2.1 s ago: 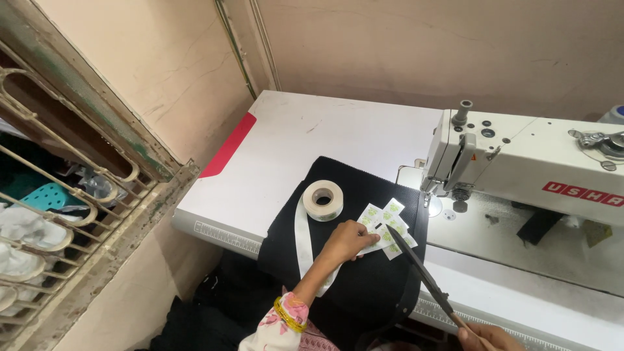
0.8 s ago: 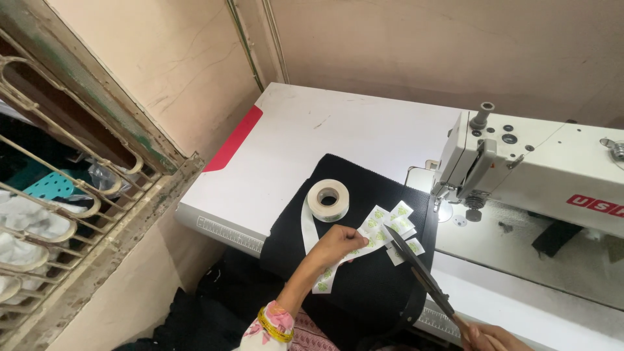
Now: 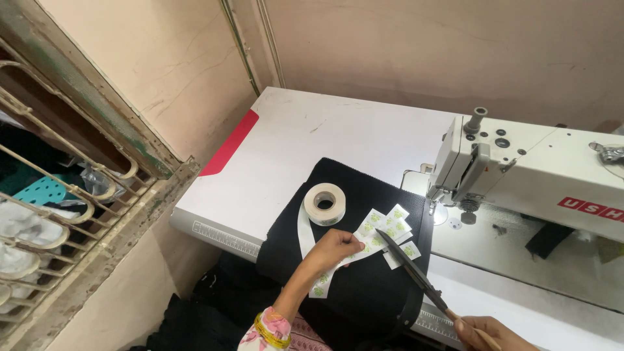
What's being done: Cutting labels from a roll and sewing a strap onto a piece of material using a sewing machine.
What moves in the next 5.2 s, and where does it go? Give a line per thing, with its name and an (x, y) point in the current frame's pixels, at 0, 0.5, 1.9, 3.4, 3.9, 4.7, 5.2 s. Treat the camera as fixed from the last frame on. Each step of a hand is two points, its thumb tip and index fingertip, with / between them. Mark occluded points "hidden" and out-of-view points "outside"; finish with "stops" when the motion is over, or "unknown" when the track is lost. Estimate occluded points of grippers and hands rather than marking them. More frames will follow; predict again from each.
large tailor scissors: (433, 294) (452, 287) (449, 301) (423, 280) (430, 278) (541, 281) (533, 267)
left hand: (364, 247)/(361, 254) (383, 232)/(375, 237) (352, 242)/(351, 242) (348, 240)/(349, 248) (344, 239)/(344, 246) (361, 217)/(357, 204) (395, 239)/(386, 206)
right hand: (459, 315)/(458, 338) (478, 317)/(478, 324) (479, 328)/(478, 332) (449, 291)/(451, 309) (457, 298)/(464, 316) (555, 325)/(571, 310) (537, 304)/(544, 276)

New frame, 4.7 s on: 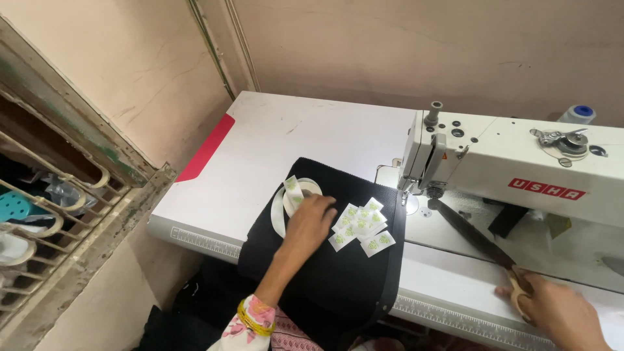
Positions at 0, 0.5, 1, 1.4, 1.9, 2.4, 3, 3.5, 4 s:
large tailor scissors: (499, 257) (488, 244) (491, 249) stops
bunch of cut white and green labels: (362, 226) (373, 227) (368, 226) (367, 224) (368, 223) (365, 224) (372, 222) stops
left hand: (333, 212)/(329, 200) (367, 231)/(358, 200) (349, 222)/(346, 196) (352, 242)/(345, 215) (350, 238)/(347, 225) (346, 220)/(343, 210) (366, 226)/(358, 218) (369, 219)/(355, 204) (376, 227)/(372, 218)
right hand: (514, 296)/(527, 281) (495, 278)/(500, 252) (383, 245)/(379, 219) (379, 229)/(374, 204) (381, 226)/(374, 209) (385, 231)/(381, 215) (377, 234)/(379, 218) (378, 236)/(379, 214) (379, 236)/(378, 204)

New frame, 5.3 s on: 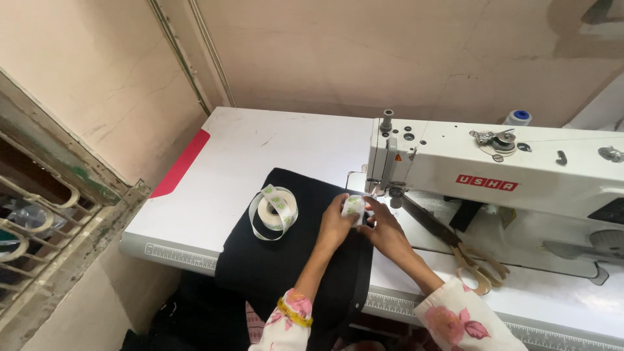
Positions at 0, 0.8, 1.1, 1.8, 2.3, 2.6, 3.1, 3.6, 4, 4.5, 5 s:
bunch of cut white and green labels: (353, 208) (341, 261) (354, 290) (374, 307) (373, 309) (374, 300) (376, 309) (323, 312) (317, 286) (313, 295) (309, 295)
left hand: (357, 213)/(348, 195) (316, 239)/(336, 231) (329, 247)/(358, 253) (352, 264)/(386, 266) (351, 277)/(369, 279) (348, 279)/(359, 280) (351, 282)/(363, 280) (318, 294)/(324, 279) (315, 268)/(322, 264) (315, 274)/(318, 275) (305, 280)/(314, 270)
right hand: (359, 230)/(366, 197) (350, 293)/(350, 255) (368, 320)/(352, 254) (380, 347)/(365, 274) (392, 332)/(381, 279) (392, 311)/(388, 298) (395, 304)/(395, 304) (343, 240)/(345, 241) (330, 259)/(331, 241) (340, 222)/(342, 222) (331, 250)/(334, 245)

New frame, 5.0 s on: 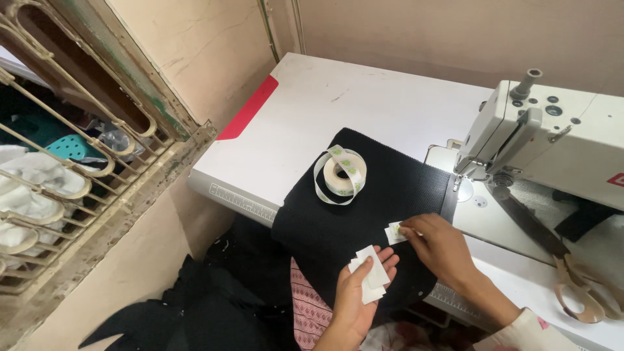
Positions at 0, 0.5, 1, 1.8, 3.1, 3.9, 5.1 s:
bunch of cut white and green labels: (371, 274) (386, 266) (378, 271) (389, 267) (377, 273) (366, 272) (372, 273)
left hand: (370, 258)/(378, 248) (399, 251)/(402, 248) (374, 248)/(382, 237) (397, 252)/(396, 241) (379, 256)/(386, 252) (365, 258)/(366, 239) (372, 264)/(370, 239)
right hand: (405, 232)/(407, 228) (402, 240)/(400, 244) (429, 211)/(429, 205) (403, 249)/(400, 245) (399, 251)/(399, 241) (414, 230)/(409, 222) (414, 237)/(406, 226)

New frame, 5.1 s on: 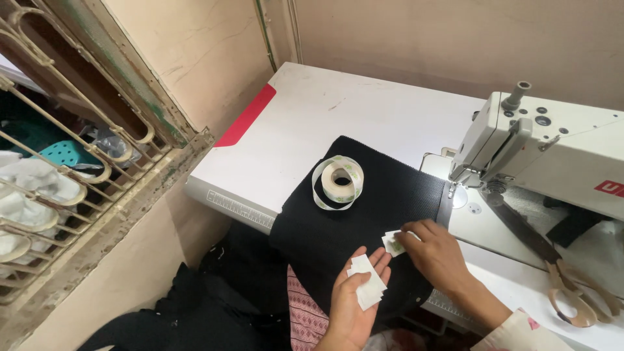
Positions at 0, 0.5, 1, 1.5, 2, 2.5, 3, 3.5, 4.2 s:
bunch of cut white and green labels: (367, 282) (380, 270) (373, 270) (375, 271) (374, 276) (368, 268) (398, 252) (404, 252) (402, 256)
left hand: (367, 272)/(365, 247) (390, 256)/(381, 236) (378, 252)/(382, 241) (381, 249)/(386, 253) (370, 247)/(379, 241) (353, 242)/(365, 232) (379, 239)/(384, 224) (403, 265)/(390, 226) (400, 267)/(390, 220)
right hand: (408, 246)/(400, 234) (397, 255)/(395, 247) (415, 229)/(415, 222) (400, 258)/(396, 245) (422, 225)/(421, 216) (392, 261)/(391, 254) (407, 241)/(408, 235) (413, 253)/(408, 238) (408, 264)/(405, 246)

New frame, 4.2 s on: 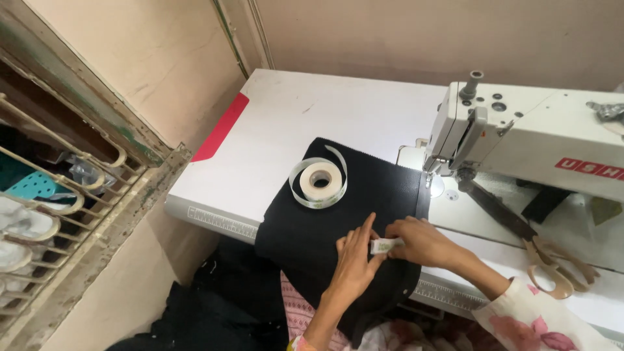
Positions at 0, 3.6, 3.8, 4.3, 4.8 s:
large tailor scissors: (527, 235) (530, 231) (514, 230) (519, 230) (532, 235)
bunch of cut white and green labels: (385, 246) (571, 214) stops
right hand: (392, 252)/(388, 235) (509, 266)/(515, 256) (509, 264)/(507, 248) (535, 266)/(542, 241) (534, 268)/(551, 256)

